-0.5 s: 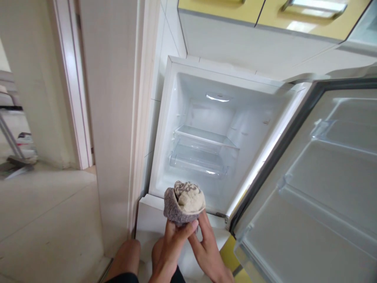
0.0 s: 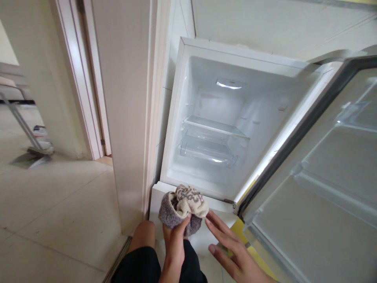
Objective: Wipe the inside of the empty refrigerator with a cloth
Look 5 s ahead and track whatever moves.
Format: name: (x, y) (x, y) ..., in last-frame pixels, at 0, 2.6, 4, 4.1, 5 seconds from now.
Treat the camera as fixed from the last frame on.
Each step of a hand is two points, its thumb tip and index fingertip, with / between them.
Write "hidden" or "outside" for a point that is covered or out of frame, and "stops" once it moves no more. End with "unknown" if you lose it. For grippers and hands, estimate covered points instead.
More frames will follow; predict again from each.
gray and cream patterned cloth: (183, 208) (168, 263) hidden hidden (168, 262)
white upper refrigerator door: (321, 181) outside hidden (316, 125) (238, 118)
left hand: (188, 213)/(176, 200) (155, 258)/(161, 255) unknown
right hand: (213, 249)/(206, 221) (183, 227)/(193, 218) outside outside (178, 177)/(171, 159)

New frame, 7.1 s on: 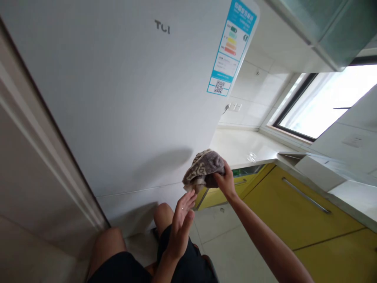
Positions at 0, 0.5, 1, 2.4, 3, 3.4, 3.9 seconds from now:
gray and cream patterned cloth: (204, 170) (225, 154) (231, 156) stops
left hand: (189, 210)/(189, 193) (145, 232)/(140, 227) (123, 267)/(117, 255) (118, 278)/(117, 259) (123, 275)/(125, 255) (126, 275)/(129, 254) (119, 278)/(121, 262)
right hand: (214, 170)/(216, 157) (225, 159)/(227, 150) (192, 200)/(194, 185) (169, 242)/(170, 224) (171, 240)/(173, 223) (176, 241)/(177, 225) (170, 244)/(172, 228)

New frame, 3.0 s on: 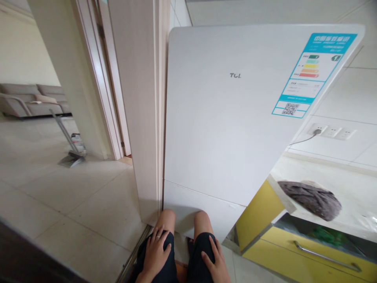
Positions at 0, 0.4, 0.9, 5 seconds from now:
gray and cream patterned cloth: (311, 199) (311, 199) (311, 199) (328, 227)
white upper refrigerator door: (231, 115) (231, 115) (231, 115) (200, 111)
left hand: (165, 245)/(169, 231) (167, 247)/(172, 233) (163, 244)/(166, 234) (157, 187)/(152, 180)
right hand: (204, 251)/(209, 237) (209, 255)/(214, 243) (203, 254)/(207, 242) (336, 230)/(336, 219)

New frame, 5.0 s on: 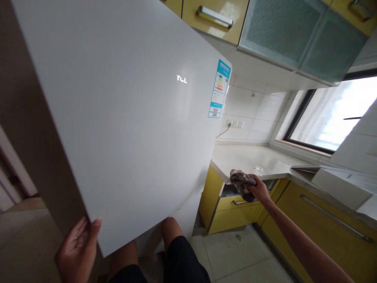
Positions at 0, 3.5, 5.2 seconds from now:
gray and cream patterned cloth: (243, 184) (257, 211) (206, 221)
white upper refrigerator door: (141, 118) (289, 151) (289, 151)
left hand: (99, 221)/(88, 217) (278, 281)/(285, 253) (198, 236)/(193, 220)
right hand: (246, 184)/(245, 177) (264, 209)/(267, 211) (209, 239)/(220, 209)

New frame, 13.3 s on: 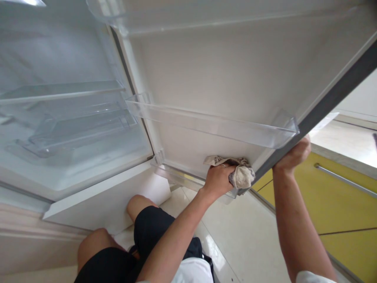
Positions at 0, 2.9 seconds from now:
gray and cream patterned cloth: (237, 171) (218, 146)
left hand: (238, 178)/(239, 174) (190, 148)/(204, 110)

